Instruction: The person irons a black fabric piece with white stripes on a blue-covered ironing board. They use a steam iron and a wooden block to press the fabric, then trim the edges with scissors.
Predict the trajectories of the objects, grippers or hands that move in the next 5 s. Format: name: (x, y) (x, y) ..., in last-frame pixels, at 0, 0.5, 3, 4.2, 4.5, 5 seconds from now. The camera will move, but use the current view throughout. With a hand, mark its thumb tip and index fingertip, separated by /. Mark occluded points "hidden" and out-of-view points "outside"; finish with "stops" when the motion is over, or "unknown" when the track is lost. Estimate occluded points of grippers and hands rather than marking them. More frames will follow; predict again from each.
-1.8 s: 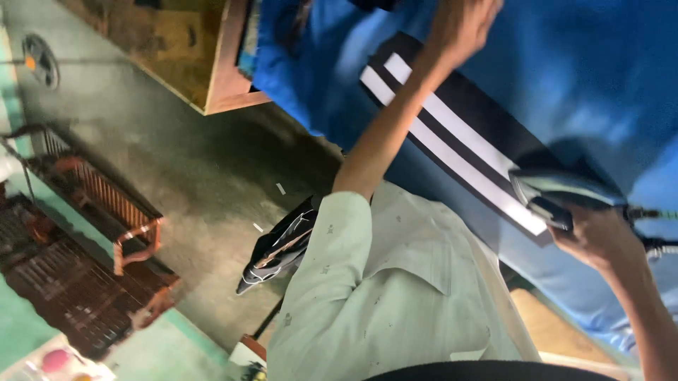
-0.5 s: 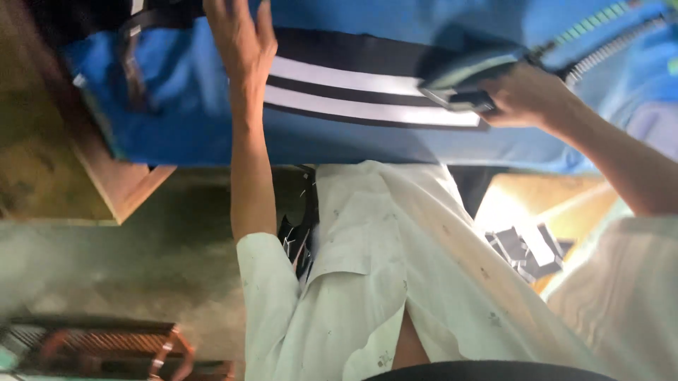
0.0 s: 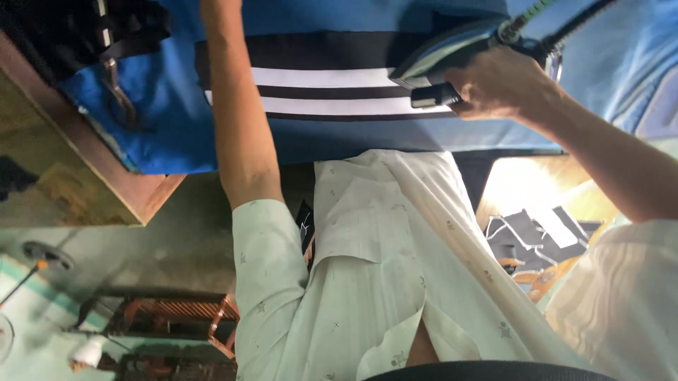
steam iron: (461, 58) (461, 56) (599, 139) hidden hidden hidden
large tailor's scissors: (111, 69) (111, 69) (111, 69) (96, 59) (93, 67) (91, 70)
black fabric with white stripes: (331, 79) (331, 79) (331, 79) (315, 101) (316, 97) (284, 93)
right hand: (456, 102)/(468, 90) (461, 101)/(461, 87) (643, 123)/(638, 125) (248, 150)/(244, 139) (232, 129)/(239, 131) (243, 151)/(246, 145)

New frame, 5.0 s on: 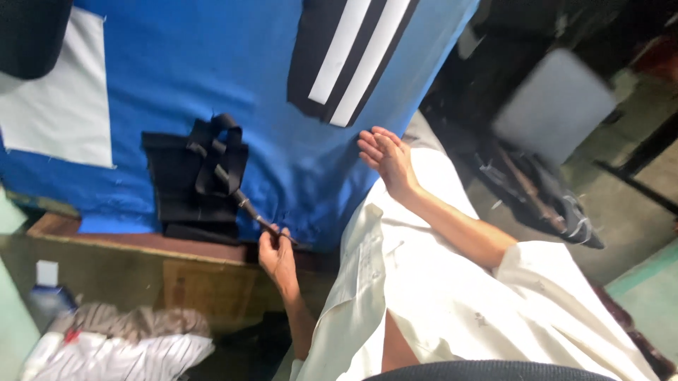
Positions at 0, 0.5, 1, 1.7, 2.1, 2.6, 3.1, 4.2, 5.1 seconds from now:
large tailor's scissors: (246, 203) (275, 220) (335, 210) (348, 193) (351, 189) (355, 184) (354, 179) (364, 143) (379, 113)
black fabric with white stripes: (350, 48) (341, 63) (378, 78) (376, 80) (376, 78) (379, 71) (380, 61) (382, 35) outside
left hand: (284, 233)/(275, 231) (299, 245)/(301, 258) (335, 243)/(325, 251) (348, 215)/(343, 225) (347, 213)/(344, 224) (350, 209)/(346, 219) (351, 202)/(349, 215) (367, 158)/(368, 177) (385, 130)/(384, 148)
right hand: (377, 133)/(374, 130) (350, 109)/(356, 110) (403, 120)/(398, 120) (380, 125)/(380, 128) (381, 125)/(381, 128) (394, 110)/(393, 115) (393, 104)/(394, 108) (392, 111)/(394, 115) (432, 19)/(432, 33)

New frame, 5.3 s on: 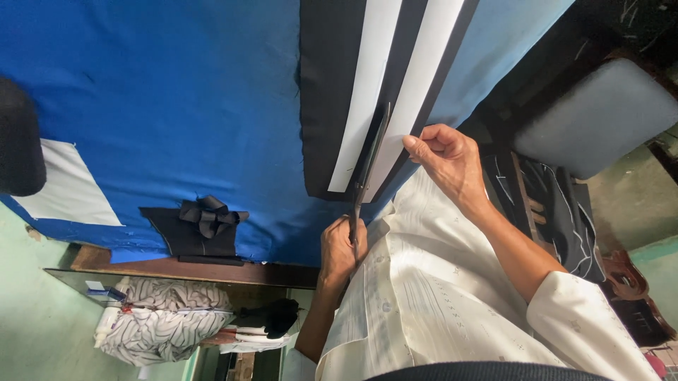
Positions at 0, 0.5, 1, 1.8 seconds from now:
large tailor's scissors: (364, 178) (371, 167) (379, 145) (387, 131)
black fabric with white stripes: (379, 79) (385, 57) (389, 34) outside
left hand: (360, 220)/(360, 235) (368, 204)/(367, 224) (377, 186)/(375, 210) (391, 178)/(386, 188)
right hand: (407, 137)/(414, 141) (405, 142)/(411, 142) (408, 143)/(412, 144) (450, 55)/(460, 66)

